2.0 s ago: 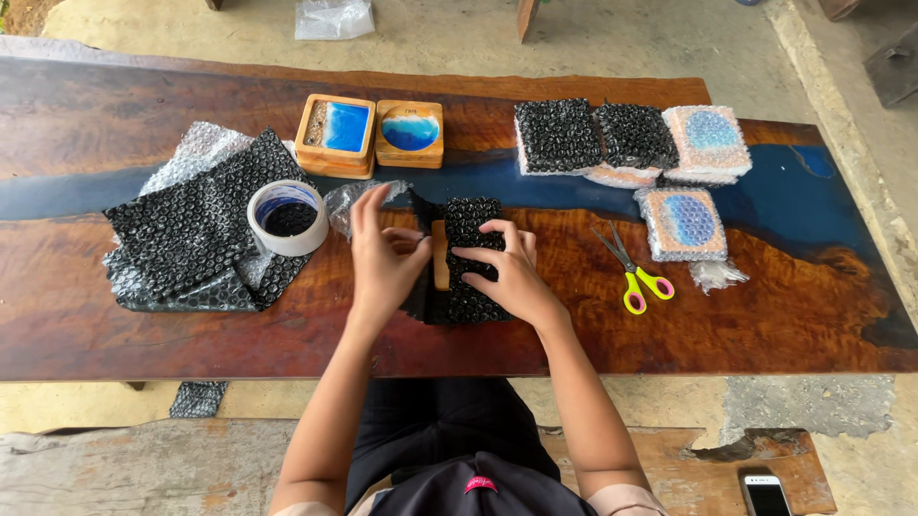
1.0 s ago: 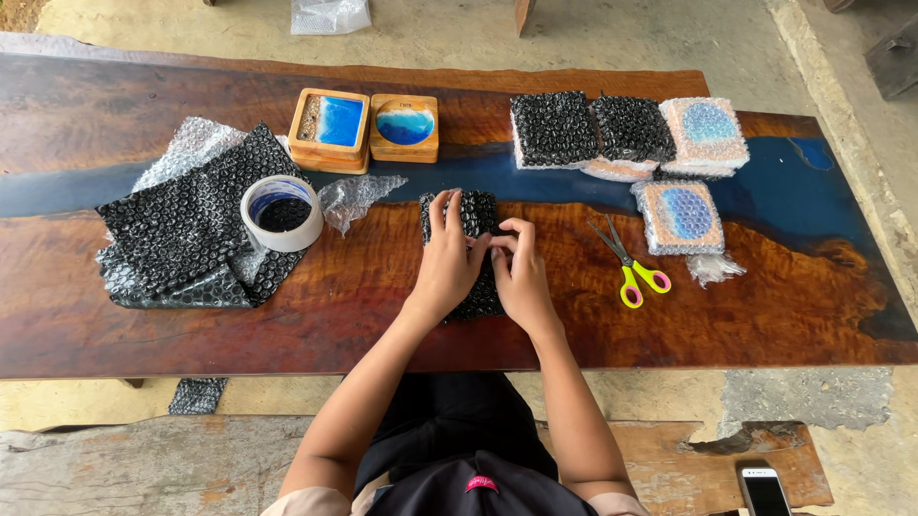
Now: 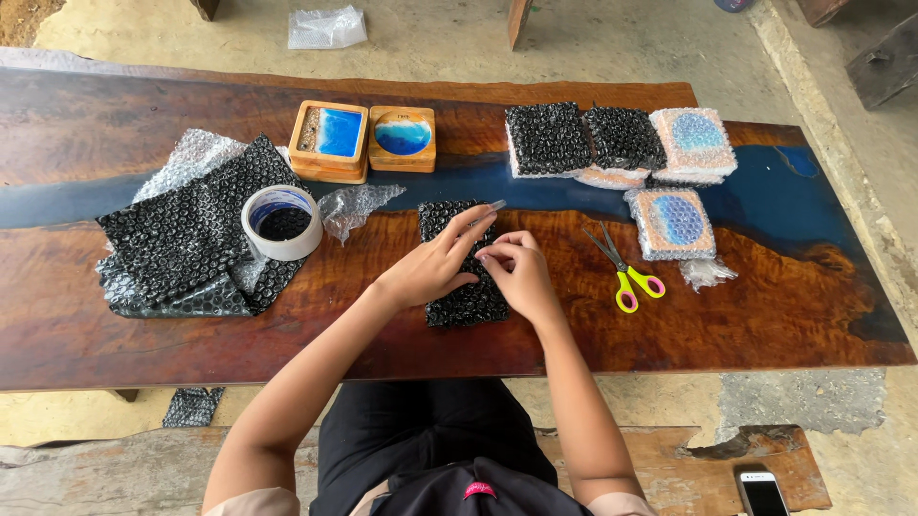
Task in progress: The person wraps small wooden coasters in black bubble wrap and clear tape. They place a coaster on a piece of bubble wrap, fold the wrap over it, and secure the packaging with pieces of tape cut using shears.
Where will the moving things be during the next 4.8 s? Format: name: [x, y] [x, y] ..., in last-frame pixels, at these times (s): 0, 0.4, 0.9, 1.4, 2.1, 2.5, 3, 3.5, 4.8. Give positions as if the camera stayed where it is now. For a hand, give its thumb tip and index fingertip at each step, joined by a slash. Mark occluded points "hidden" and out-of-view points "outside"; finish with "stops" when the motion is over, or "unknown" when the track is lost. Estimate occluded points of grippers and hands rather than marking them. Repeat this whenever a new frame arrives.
piece of clear tape: [492, 208] [501, 217] [507, 224] [511, 224] [503, 246] [484, 230] [475, 245] [468, 245] [475, 249]
left hand: [474, 279]/[494, 216] [476, 277]/[507, 223] [475, 277]/[507, 228] [476, 275]/[507, 230] [479, 277]/[499, 250] [477, 283]/[468, 236] [480, 287]/[470, 223] [479, 287]/[472, 223] [478, 286]/[480, 221]
right hand: [485, 259]/[482, 253] [525, 206]/[507, 204] [504, 231]/[508, 218] [510, 229]/[513, 230] [511, 251]/[507, 244] [500, 244]/[497, 242] [491, 247]/[488, 252] [493, 251]/[482, 247] [512, 280]/[486, 246]

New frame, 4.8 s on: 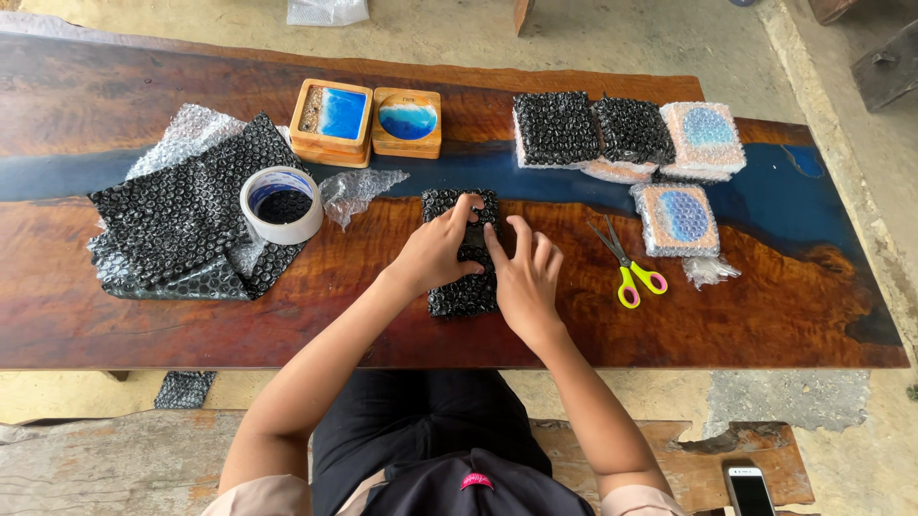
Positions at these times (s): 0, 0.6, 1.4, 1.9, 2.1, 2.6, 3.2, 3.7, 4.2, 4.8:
roll of clear tape: [281, 205] [281, 205] [280, 201] [221, 155] [251, 157] [161, 118] [276, 154] [436, 200] [462, 211] [466, 209]
flat black bubble wrap sheet: [185, 204] [185, 204] [185, 204] [297, 193] [298, 205] [282, 222] [182, 217] [204, 198] stops
folded silvery-black bubble wrap sheet: [188, 280] [188, 280] [188, 280] [310, 309] [327, 316] [323, 333] [213, 308] [243, 282] stops
large clear bubble wrap sheet: [188, 136] [188, 136] [188, 136] [332, 156] [354, 163] [343, 221] [173, 148] [179, 137] stops
left hand: [479, 274]/[483, 206] [493, 279]/[470, 230] [298, 230]/[291, 223] [224, 160]/[217, 158] [261, 162]/[250, 164] [162, 128]/[154, 137] [269, 173]/[258, 170] [390, 191]/[434, 175] [470, 231]/[465, 185] [486, 242]/[468, 181]
right hand: [513, 269]/[488, 233] [520, 263]/[499, 220] [501, 232]/[497, 210] [480, 232]/[465, 219] [333, 253]/[344, 188] [326, 240]/[342, 199] [265, 260]/[270, 226] [499, 226]/[497, 208] [480, 221]/[490, 212] [488, 202]/[491, 208]

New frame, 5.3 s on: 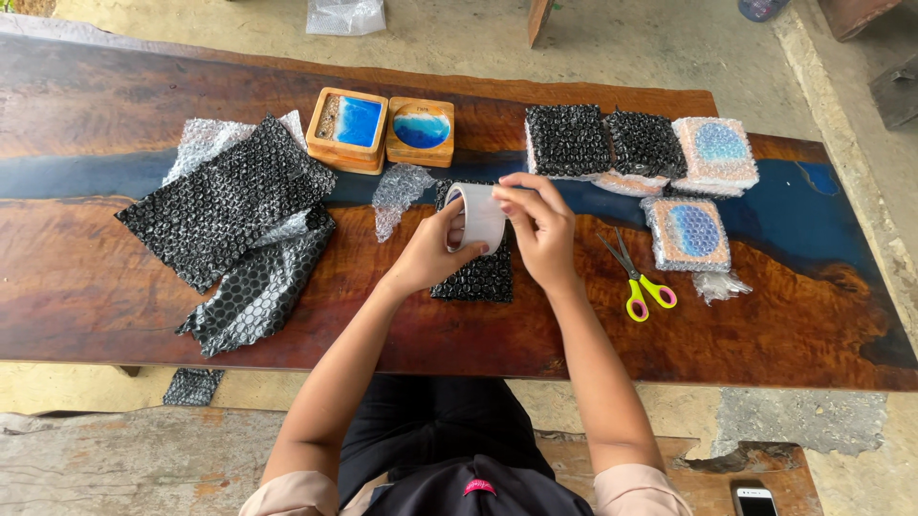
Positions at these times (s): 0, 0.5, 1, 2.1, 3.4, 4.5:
left hand: [488, 249]/[476, 195] [489, 251]/[483, 197] [487, 250]/[479, 197] [487, 260]/[480, 208] [488, 227]/[474, 172] [480, 188]/[473, 187]
right hand: [504, 198]/[492, 197] [482, 207]/[492, 211] [480, 189]/[485, 201] [492, 197]/[496, 205] [496, 201]/[503, 207] [644, 304]/[653, 288]

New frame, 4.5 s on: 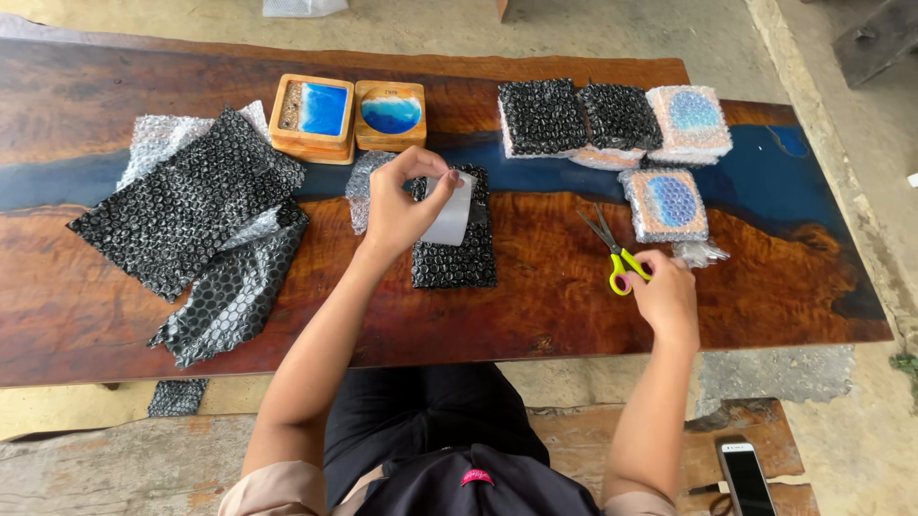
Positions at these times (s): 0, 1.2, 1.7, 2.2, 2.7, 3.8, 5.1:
roll of clear tape: [446, 206] [453, 207] [452, 209] [450, 209] [448, 209] [319, 222] [319, 222]
yellow-handled scissors: [618, 254] [510, 188] [500, 180] [508, 182] [557, 205] [527, 229] [577, 245]
piece of clear tape: hidden hidden hidden [452, 172] [438, 164] hidden [470, 180]
left hand: [457, 173]/[450, 173] [456, 170]/[451, 170] [459, 170]/[453, 169] [451, 170]/[455, 162] [444, 163]/[437, 159] [438, 213]/[442, 208] [465, 177]/[462, 171]
right hand: [629, 278]/[637, 262] [516, 243]/[515, 181] [512, 225]/[513, 176] [531, 193]/[536, 185] [559, 246]/[571, 211] [532, 269]/[545, 217] [481, 187]/[478, 181]

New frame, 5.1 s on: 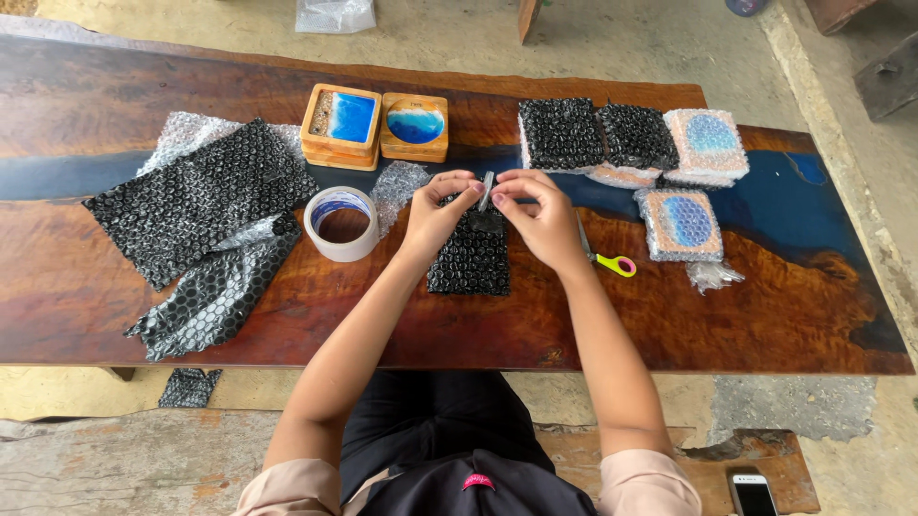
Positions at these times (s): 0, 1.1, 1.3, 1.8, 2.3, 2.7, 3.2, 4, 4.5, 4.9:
left hand: [482, 188]/[479, 182] [475, 188]/[475, 184] [470, 182]/[469, 168] [477, 197]/[461, 180] [473, 201]/[464, 189] [480, 208]/[469, 198] [479, 203]/[478, 192] [488, 200]/[463, 190] [472, 190]/[464, 188] [481, 200]/[463, 190]
right hand: [497, 197]/[494, 192] [475, 205]/[474, 203] [486, 199]/[485, 197] [487, 203]/[488, 204] stops

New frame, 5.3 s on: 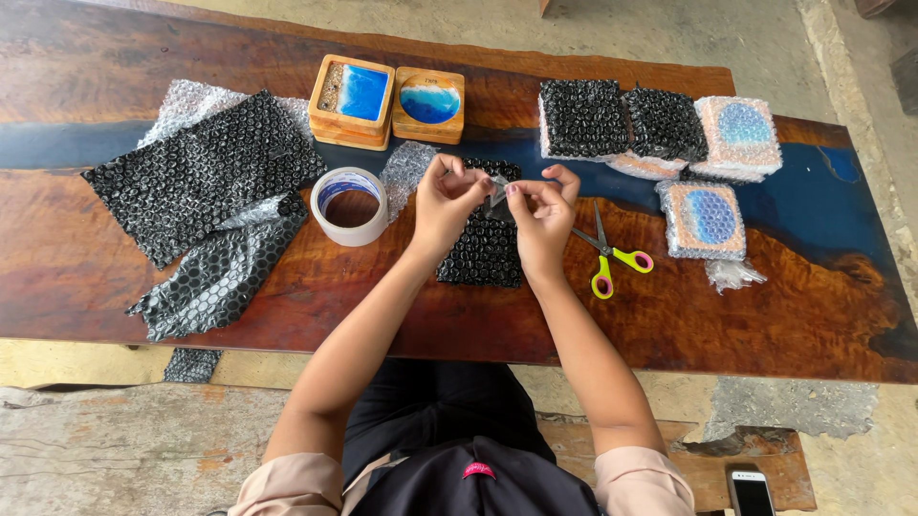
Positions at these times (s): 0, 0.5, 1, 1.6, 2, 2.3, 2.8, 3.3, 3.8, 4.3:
coaster wrapped in black bubble wrap: [479, 226] [479, 226] [479, 226] [479, 226] [482, 220] [482, 221] [482, 219] [482, 215] [483, 210] [484, 204]
piece of clear tape: [498, 188] [500, 185] [500, 187] [508, 187] [516, 225] [513, 229] [509, 270] [513, 271] [515, 282] [502, 278]
left hand: [489, 181]/[467, 176] [493, 185]/[469, 184] [487, 185]/[484, 189] [495, 191]/[507, 174] [465, 230]/[476, 233] [479, 271]/[475, 261] [472, 286]/[472, 258] [458, 286]/[458, 258] [469, 256]/[467, 254] [476, 251]/[467, 252]
right hand: [511, 186]/[510, 189] [508, 181]/[506, 185] [511, 183]/[507, 181] [518, 179]/[509, 179] [531, 210]/[521, 223] [524, 220]/[520, 230] [518, 265]/[513, 270] [522, 265]/[517, 275] [521, 281]/[519, 287] [508, 274]/[506, 277]

